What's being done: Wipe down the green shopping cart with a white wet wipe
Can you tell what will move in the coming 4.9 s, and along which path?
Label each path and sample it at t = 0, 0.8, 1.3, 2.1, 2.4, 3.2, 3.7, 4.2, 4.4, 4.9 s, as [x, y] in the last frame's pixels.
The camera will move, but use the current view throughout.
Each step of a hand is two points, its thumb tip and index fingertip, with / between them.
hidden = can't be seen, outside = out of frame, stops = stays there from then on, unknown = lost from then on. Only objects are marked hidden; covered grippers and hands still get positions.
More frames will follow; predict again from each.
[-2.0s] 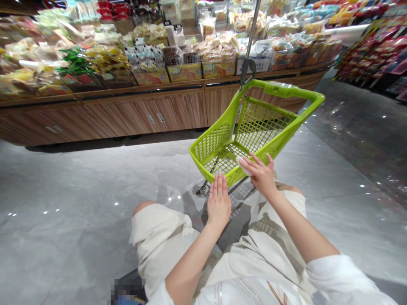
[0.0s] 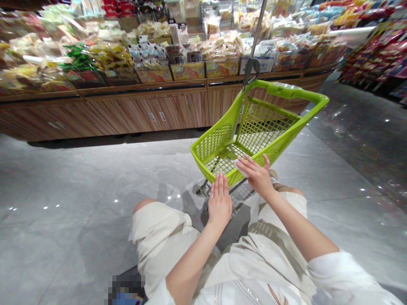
white wet wipe: [241, 167] [258, 157] [243, 168] [256, 156] [227, 173] [231, 170] [227, 173] [241, 162] [230, 172] [226, 174]
right hand: [252, 173]/[236, 163] [264, 165]/[252, 152] [253, 174]/[237, 165] [262, 165]/[252, 151] [236, 186]/[220, 174] [244, 181]/[228, 170] [237, 186]/[223, 174] [248, 176]/[236, 162] [242, 183]/[225, 173] [239, 185]/[223, 174]

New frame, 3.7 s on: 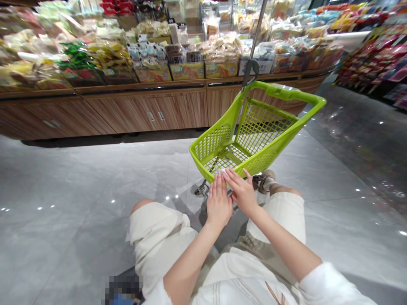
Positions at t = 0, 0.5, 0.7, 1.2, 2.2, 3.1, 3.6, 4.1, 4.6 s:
white wet wipe: [226, 174] [240, 163] [229, 172] [225, 174] [254, 160] [234, 169] [252, 160] [256, 157] [247, 165]
right hand: [236, 187]/[222, 175] [247, 176]/[235, 163] [241, 184]/[224, 173] [238, 185]/[222, 174] [262, 166]/[248, 155] [243, 183]/[230, 168] [258, 170]/[247, 156] [263, 166]/[252, 154] [254, 172]/[241, 161]

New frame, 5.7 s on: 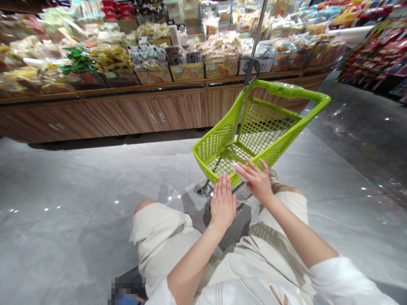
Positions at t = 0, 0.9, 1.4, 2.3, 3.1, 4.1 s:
white wet wipe: [238, 169] [249, 161] [262, 155] [234, 173] [260, 157] [255, 158]
right hand: [250, 178]/[235, 168] [255, 173]/[244, 159] [267, 163]/[257, 150] [246, 184]/[230, 173] [266, 165]/[255, 151] [263, 167]/[251, 155]

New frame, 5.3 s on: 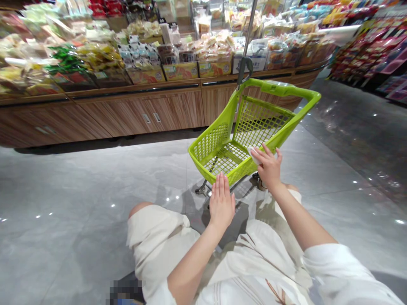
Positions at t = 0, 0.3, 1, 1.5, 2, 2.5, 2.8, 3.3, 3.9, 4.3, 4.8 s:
green shopping cart: [247, 135] [247, 135] [247, 135] [238, 139] [232, 145] [233, 145] stops
white wet wipe: [254, 156] [227, 173] [245, 162] [237, 160] [256, 150] [230, 161] [286, 137] [234, 155] [241, 154] [253, 147] [274, 134]
left hand: [231, 194]/[225, 176] [229, 194]/[224, 175] [228, 193]/[222, 176] [210, 189]/[203, 177] [226, 184]/[223, 163] [227, 184]/[223, 164] [226, 185]/[223, 165] [226, 183]/[224, 162] [228, 182]/[226, 161] [231, 182]/[228, 161] [232, 182]/[229, 161]
right hand: [261, 164]/[249, 151] [240, 182]/[223, 173] [254, 169]/[241, 158] [245, 171]/[234, 156] [267, 160]/[252, 147] [239, 175]/[225, 163] [292, 149]/[281, 136] [249, 168]/[234, 158] [254, 163]/[239, 153] [260, 158]/[248, 144] [281, 145]/[271, 133]

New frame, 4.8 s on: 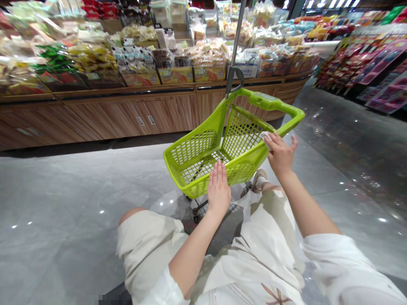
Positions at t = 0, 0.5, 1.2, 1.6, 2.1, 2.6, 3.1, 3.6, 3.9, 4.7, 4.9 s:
white wet wipe: [266, 139] [263, 141] [271, 138] [228, 162] [235, 161] [259, 145] [272, 140] [245, 158] [250, 152] [219, 162] [229, 159]
right hand: [272, 149]/[263, 137] [270, 149]/[259, 140] [275, 147]/[265, 137] [242, 174]/[227, 166] [245, 173]/[232, 160] [266, 158]/[256, 144] [279, 151]/[269, 139] [256, 169]/[242, 157] [258, 167]/[247, 151] [230, 175]/[216, 163] [243, 170]/[227, 160]

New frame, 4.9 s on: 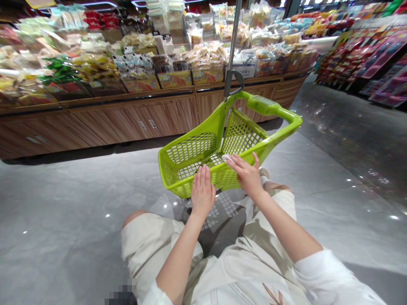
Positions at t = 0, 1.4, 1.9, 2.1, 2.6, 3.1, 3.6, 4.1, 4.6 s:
white wet wipe: [226, 159] [219, 162] [215, 163] [218, 162] [224, 159] [259, 143] [222, 161] [215, 164] [263, 142]
right hand: [240, 170]/[225, 160] [235, 173]/[219, 164] [227, 178]/[212, 165] [234, 174]/[218, 165] [234, 172]/[221, 160] [268, 154]/[256, 142] [238, 173]/[221, 163] [227, 179]/[213, 165] [271, 152]/[259, 141]

